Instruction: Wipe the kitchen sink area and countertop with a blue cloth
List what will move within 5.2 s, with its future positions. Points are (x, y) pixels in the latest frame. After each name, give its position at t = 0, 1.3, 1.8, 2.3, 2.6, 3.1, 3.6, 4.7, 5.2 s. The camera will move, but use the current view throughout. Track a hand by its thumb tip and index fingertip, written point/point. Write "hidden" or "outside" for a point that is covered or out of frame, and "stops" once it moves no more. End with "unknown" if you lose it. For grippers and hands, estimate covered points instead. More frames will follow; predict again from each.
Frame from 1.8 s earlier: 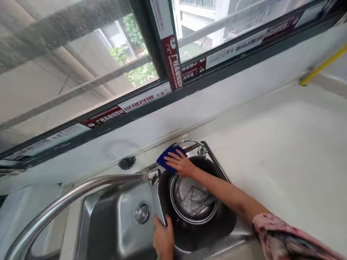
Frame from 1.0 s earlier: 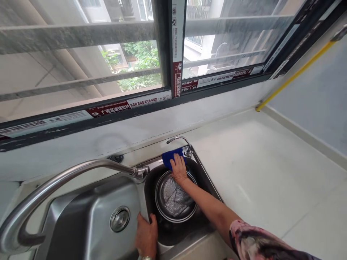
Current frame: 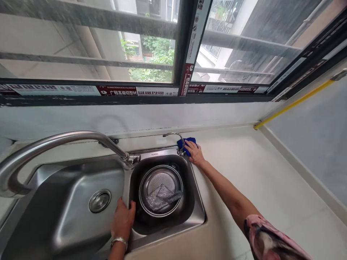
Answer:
blue cloth: (187, 145) (198, 174) (215, 216) (207, 198) (197, 167) (193, 153) (205, 193) (199, 178) (211, 214)
right hand: (191, 154)/(184, 143) (201, 185)/(193, 177) (226, 238)/(210, 214) (208, 205)/(200, 193) (199, 177)/(191, 166) (193, 160)/(187, 153) (206, 205)/(199, 195) (200, 184)/(194, 179) (210, 228)/(204, 212)

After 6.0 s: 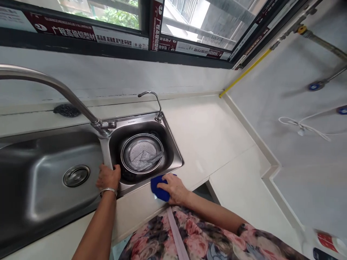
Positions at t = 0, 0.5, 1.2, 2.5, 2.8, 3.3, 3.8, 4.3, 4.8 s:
blue cloth: (162, 186) (194, 160) (178, 144) (186, 166) (171, 174) (126, 198) (90, 224) (129, 231) (92, 208)
left hand: (117, 165)/(105, 167) (117, 165)/(105, 168) (117, 166)/(102, 169) (118, 165)/(104, 166) (99, 180)/(103, 177) (37, 251)/(42, 235) (42, 247)/(52, 231) (45, 248)/(55, 232) (47, 248)/(55, 231)
right hand: (166, 198)/(156, 187) (196, 170)/(192, 157) (176, 154)/(172, 145) (183, 177)/(181, 165) (166, 187)/(165, 173) (119, 220)/(115, 199) (95, 251)/(76, 240) (140, 251)/(123, 245) (96, 222)/(86, 212)

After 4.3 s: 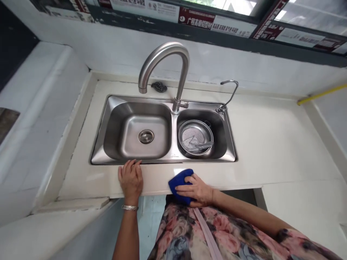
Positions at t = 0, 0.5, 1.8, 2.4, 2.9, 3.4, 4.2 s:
blue cloth: (181, 186) (160, 157) (143, 179) (188, 168) (181, 169) (234, 168) (274, 149)
left hand: (138, 167)/(140, 161) (139, 168)/(140, 161) (112, 194)/(117, 185) (120, 182)/(123, 176) (156, 163)/(152, 158) (181, 145)/(164, 137) (183, 140)/(164, 134)
right hand: (188, 203)/(177, 192) (162, 168)/(156, 158) (148, 195)/(136, 187) (188, 180)/(181, 169) (182, 183)/(176, 172) (231, 178)/(229, 166) (266, 150)/(272, 144)

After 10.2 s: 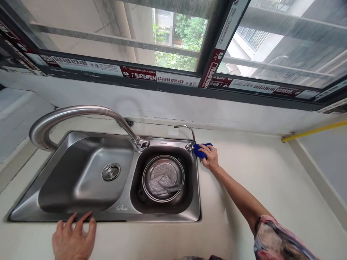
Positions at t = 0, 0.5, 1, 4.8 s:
blue cloth: (202, 150) (197, 142) (197, 147) (202, 195)
right hand: (203, 157)/(198, 150) (197, 148)/(190, 141) (198, 151)/(193, 143) (193, 208)/(192, 193)

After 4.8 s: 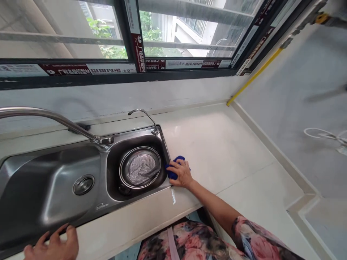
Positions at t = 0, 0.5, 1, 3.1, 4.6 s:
blue cloth: (175, 168) (179, 175) (180, 175) (132, 177) (205, 177)
right hand: (169, 180)/(166, 169) (178, 172)/(176, 173) (181, 185)/(177, 177) (179, 185)/(173, 189) (226, 176)/(234, 169)

